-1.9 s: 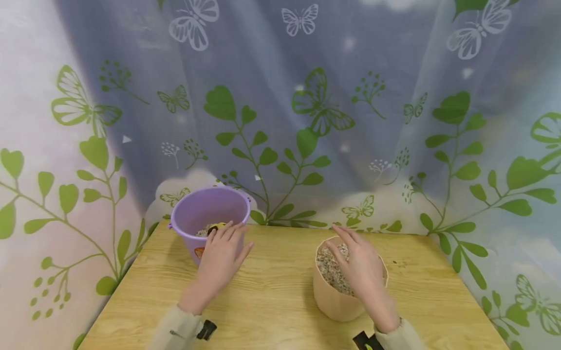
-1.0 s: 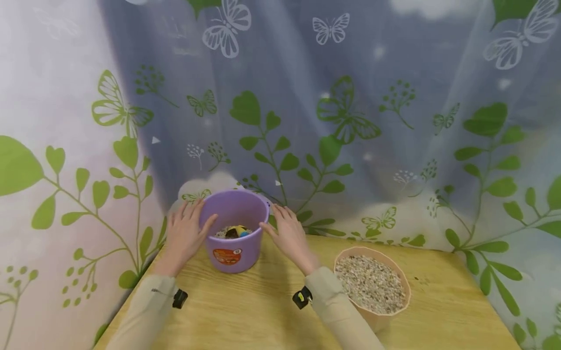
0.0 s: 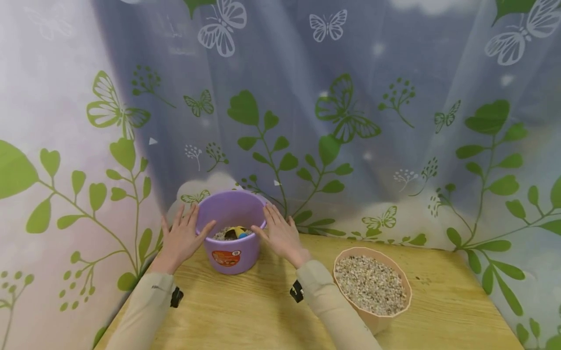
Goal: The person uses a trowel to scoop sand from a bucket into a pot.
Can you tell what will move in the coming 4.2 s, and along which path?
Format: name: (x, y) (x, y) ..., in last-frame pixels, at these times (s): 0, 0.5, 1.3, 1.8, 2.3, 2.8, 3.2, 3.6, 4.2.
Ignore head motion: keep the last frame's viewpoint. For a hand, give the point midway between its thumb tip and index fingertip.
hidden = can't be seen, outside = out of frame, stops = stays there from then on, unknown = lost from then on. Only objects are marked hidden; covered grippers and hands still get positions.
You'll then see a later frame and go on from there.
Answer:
purple plastic bucket: (232, 231) (233, 234) (238, 239) (240, 243) (243, 247) (248, 250) (253, 254) (258, 258) (265, 262)
yellow toy trowel with blue handle: (237, 231) (238, 234) (243, 239) (245, 242) (250, 246) (254, 250) (259, 254) (264, 258) (271, 263)

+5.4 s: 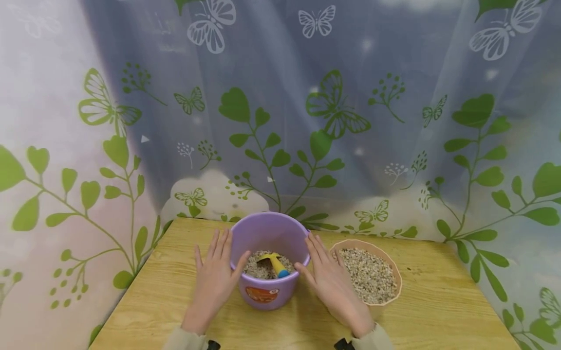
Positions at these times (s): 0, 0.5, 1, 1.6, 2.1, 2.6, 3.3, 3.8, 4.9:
purple plastic bucket: (268, 260) (271, 262) (275, 263) (279, 265) (281, 265) (285, 266) stops
yellow toy trowel with blue handle: (275, 262) (278, 264) (281, 266) (285, 267) (287, 268) (291, 269) (292, 269) (292, 269) (291, 264)
right hand: (301, 246) (304, 248) (307, 250) (312, 251) (314, 252) (319, 253) (318, 254) stops

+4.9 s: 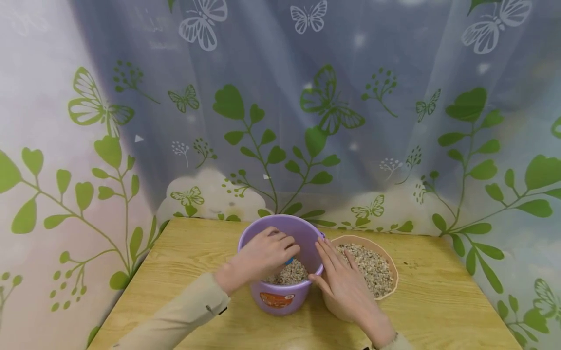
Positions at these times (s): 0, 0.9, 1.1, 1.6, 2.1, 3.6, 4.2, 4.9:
yellow toy trowel with blue handle: (288, 261) (278, 248) (277, 261) (278, 262) (267, 254) (277, 262) (275, 266) (286, 266)
left hand: (291, 252) (264, 225) (261, 233) (263, 238) (255, 230) (266, 239) (261, 243) (268, 246)

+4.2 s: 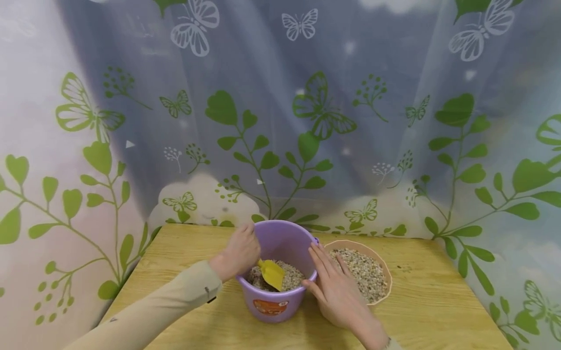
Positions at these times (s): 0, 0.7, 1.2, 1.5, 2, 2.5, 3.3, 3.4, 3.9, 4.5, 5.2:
yellow toy trowel with blue handle: (269, 271) (280, 271) (276, 256) (271, 256) (269, 256) (274, 249) (332, 251) (335, 257) (345, 253) (301, 235) (258, 254)
left hand: (254, 248) (262, 251) (249, 241) (242, 243) (240, 243) (246, 237) (303, 232) (312, 236) (327, 225) (276, 219) (245, 232)

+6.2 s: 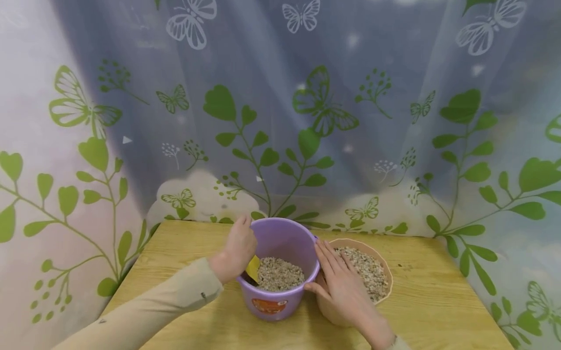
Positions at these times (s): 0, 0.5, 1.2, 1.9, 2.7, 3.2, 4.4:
yellow toy trowel with blue handle: (252, 266) (258, 264) (268, 265) (278, 265) (276, 254) (273, 254) (294, 244)
left hand: (246, 243) (249, 243) (256, 251) (259, 254) (249, 246) (244, 245) (263, 238)

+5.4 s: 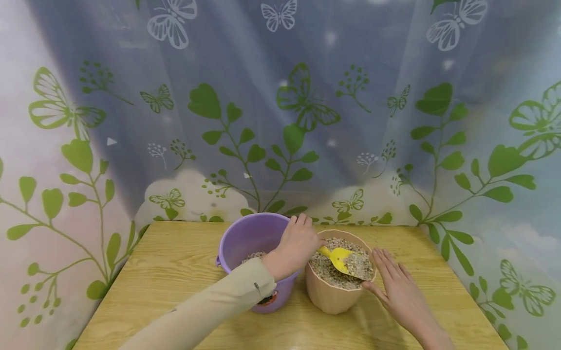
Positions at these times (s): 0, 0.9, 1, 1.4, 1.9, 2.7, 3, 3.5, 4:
yellow toy trowel with blue handle: (338, 258) (327, 251) (323, 249) (317, 244) (306, 227) (246, 254) (247, 256) (248, 260) (266, 256)
left hand: (312, 240) (308, 231) (305, 228) (298, 217) (278, 214) (240, 230) (241, 239) (240, 238) (255, 235)

